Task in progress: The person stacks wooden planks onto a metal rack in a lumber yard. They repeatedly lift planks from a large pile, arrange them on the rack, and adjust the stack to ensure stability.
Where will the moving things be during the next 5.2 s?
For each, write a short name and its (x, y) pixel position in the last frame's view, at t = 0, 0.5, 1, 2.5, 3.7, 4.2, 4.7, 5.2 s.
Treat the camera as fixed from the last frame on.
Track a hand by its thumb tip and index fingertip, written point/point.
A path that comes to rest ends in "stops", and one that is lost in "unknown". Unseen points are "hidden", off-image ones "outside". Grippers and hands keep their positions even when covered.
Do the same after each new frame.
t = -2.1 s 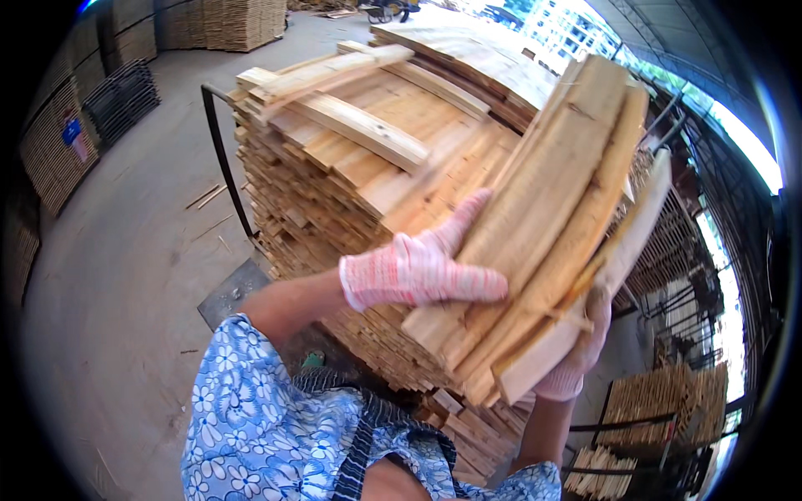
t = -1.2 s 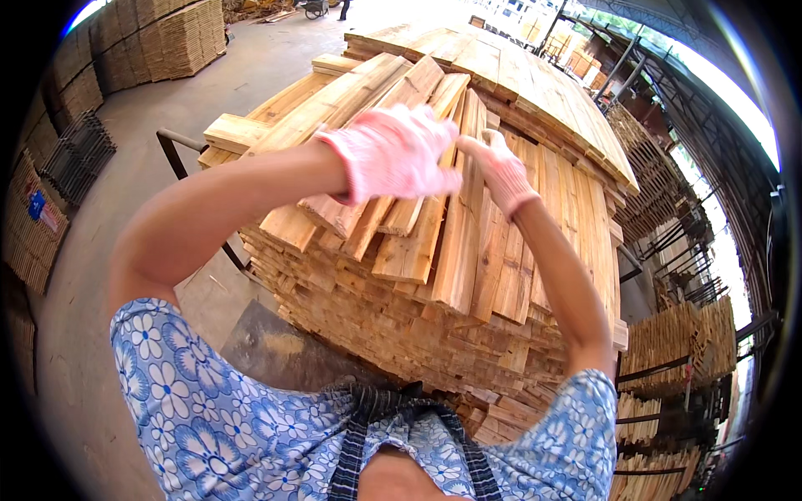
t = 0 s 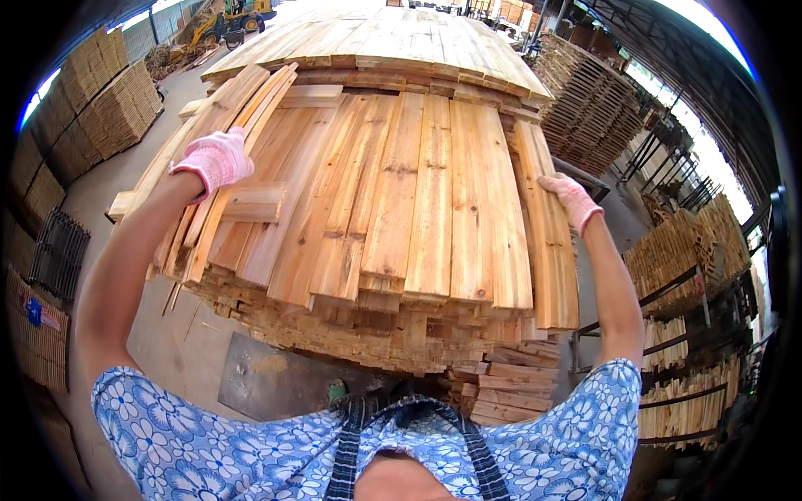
bundle of wooden planks: (226, 157) (207, 165) (190, 173) stops
pair of golden planks: (549, 219) (530, 211) (511, 210) (511, 210) (511, 210) (511, 210) (511, 210) hidden
narrow wooden plank: hidden (241, 171) (359, 198) (580, 238) (526, 234) (546, 228) (532, 215) (532, 215)
stacked pair of reddish planks: hidden hidden (323, 207) (355, 210) (329, 370) (346, 345) (365, 317) (419, 248)
left hand: (239, 162)/(228, 142) (270, 126)/(264, 95) (336, 159)/(312, 146) (393, 199)/(383, 150) (372, 389)/(393, 393) (375, 373)/(403, 382) (420, 357)/(456, 367) (459, 278)/(492, 248)
right hand: (539, 177)/(536, 177) (500, 139)/(514, 102) (347, 123)/(353, 134) (553, 171)/(564, 168) (527, 179)/(528, 168) (542, 183)/(543, 169) (554, 179)/(562, 166) (601, 256)/(585, 236)

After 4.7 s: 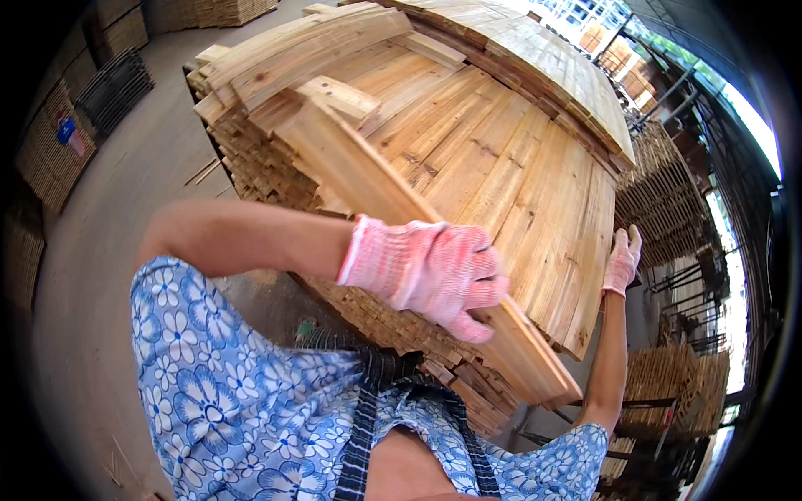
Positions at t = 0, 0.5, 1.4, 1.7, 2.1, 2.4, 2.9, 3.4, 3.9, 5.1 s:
bundle of wooden planks: (301, 53) (301, 53) (301, 53) (301, 53) (301, 53) (293, 66) (315, 73) (311, 75) (320, 61) (271, 49)
stacked pair of reddish planks: (426, 244) (497, 213) (461, 183) stops
stacked pair of tan planks: hidden hidden (323, 44) (320, 65) (350, 84) (460, 68) (517, 114) (523, 107) (537, 113) (533, 114)
left hand: (457, 310)/(488, 335) (518, 260)/(556, 250) (450, 87)/(450, 63) (338, 68)/(322, 47) (369, 55)/(358, 56) (321, 61)/(329, 33) (329, 69)/(338, 44) (343, 68)/(347, 42) (283, 48)/(301, 18) (281, 31)/(287, 28)
right hand: (621, 229)/(631, 224) (630, 318)/(623, 293) (648, 306)/(646, 278) (499, 104)/(494, 100) (382, 46)/(404, 50) (446, 33)/(472, 18) (518, 143)/(522, 106) (538, 137)/(527, 103) (541, 131)/(526, 97) (349, 40)/(386, 44)

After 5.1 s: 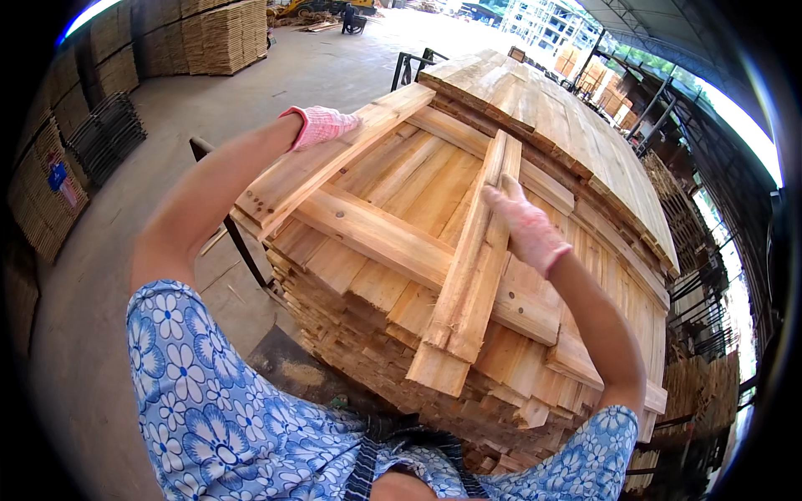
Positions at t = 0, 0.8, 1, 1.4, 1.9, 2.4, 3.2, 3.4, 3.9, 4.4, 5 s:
left hand: (353, 132)/(352, 121) (393, 94)/(400, 66) (576, 211)/(588, 199) (588, 415)/(604, 417) (383, 478)/(381, 475) outside/(378, 497) outside outside outside/(394, 492) (418, 482)/(429, 465) (418, 474)/(439, 470)
right hand: (488, 190)/(506, 180) (447, 204)/(445, 172) (533, 312)/(551, 277) (467, 464)/(467, 464) outside outside outside outside outside outside/(388, 496) (397, 500)/(393, 487)

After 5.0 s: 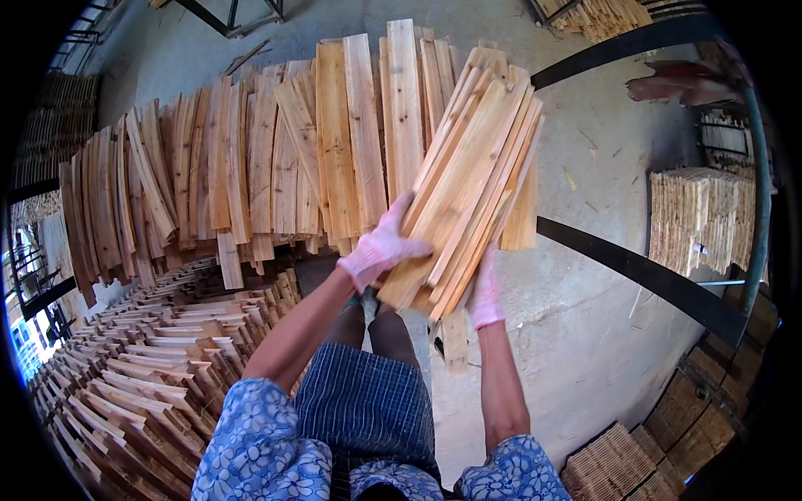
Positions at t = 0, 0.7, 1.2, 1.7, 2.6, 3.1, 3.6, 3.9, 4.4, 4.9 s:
bundle of orange and pale planks: (466, 188) (406, 305) hidden hidden hidden hidden hidden hidden hidden hidden
left hand: (429, 252)/(405, 198) (376, 353)/(369, 290) unknown
right hand: (495, 243)/(470, 239) (471, 311)/(443, 295) (135, 314)/(165, 152) unknown

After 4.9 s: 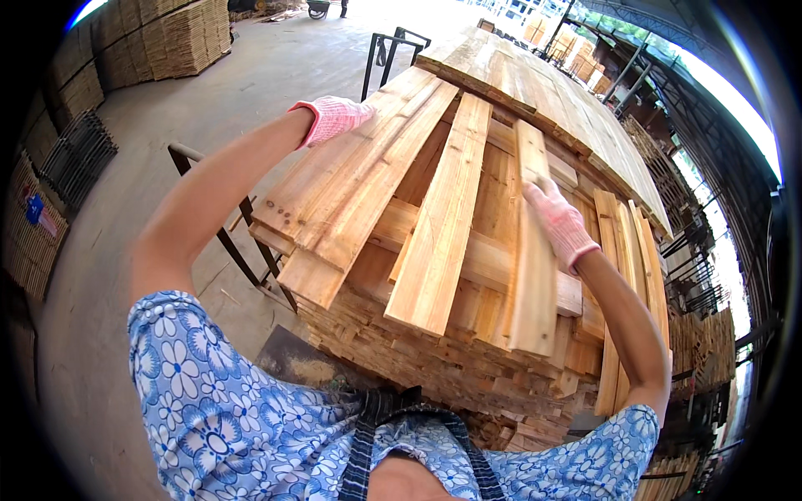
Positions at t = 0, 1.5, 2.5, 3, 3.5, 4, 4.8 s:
bundle of orange and pale planks: (633, 282) (640, 352) (641, 334) (640, 306) (643, 295) (643, 295) (656, 361)
left hand: (360, 124)/(366, 108) (644, 312)/(626, 254) (544, 203)/(540, 194) (527, 214)/(523, 175) (373, 122)/(361, 104) (385, 121)/(373, 85) (624, 296)/(640, 269)
right hand: (524, 189)/(537, 173) (654, 312)/(665, 296) (659, 329)/(671, 300) (638, 248)/(622, 241) (544, 214)/(562, 198) (608, 250)/(627, 219) (678, 293)/(682, 278)

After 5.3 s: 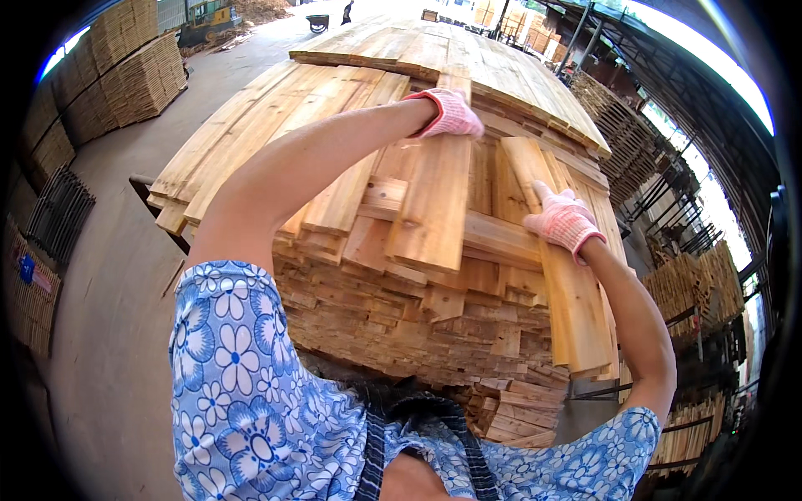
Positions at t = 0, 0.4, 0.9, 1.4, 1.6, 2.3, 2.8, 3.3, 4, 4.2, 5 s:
bundle of orange and pale planks: (564, 250) (539, 206) (437, 176) (433, 195) (436, 192) (436, 192) (433, 186) (436, 181) (422, 194) hidden hidden
pair of thin planks: hidden hidden (587, 235) (587, 235) (588, 275) (532, 197) (245, 263) (281, 242) (297, 255) (299, 186) (307, 154)
left hand: (469, 141)/(459, 123) (424, 152)/(420, 128) (241, 110)/(255, 104) (258, 98)/(258, 77) (394, 112)/(399, 87) (530, 160)/(496, 141) (236, 208)/(225, 188) (239, 198)/(238, 214) (267, 216)/(201, 232) (257, 119)/(235, 148) (278, 267)/(250, 230)
right hand: (527, 222)/(542, 183) (503, 154)/(514, 137) (440, 140)/(451, 128) (449, 152)/(451, 149) (550, 219)/(579, 193) (506, 125)/(496, 105) (441, 119)/(453, 89) (428, 121)/(448, 111) (368, 180)/(364, 154) (342, 229)/(328, 160) (393, 165)/(369, 128)

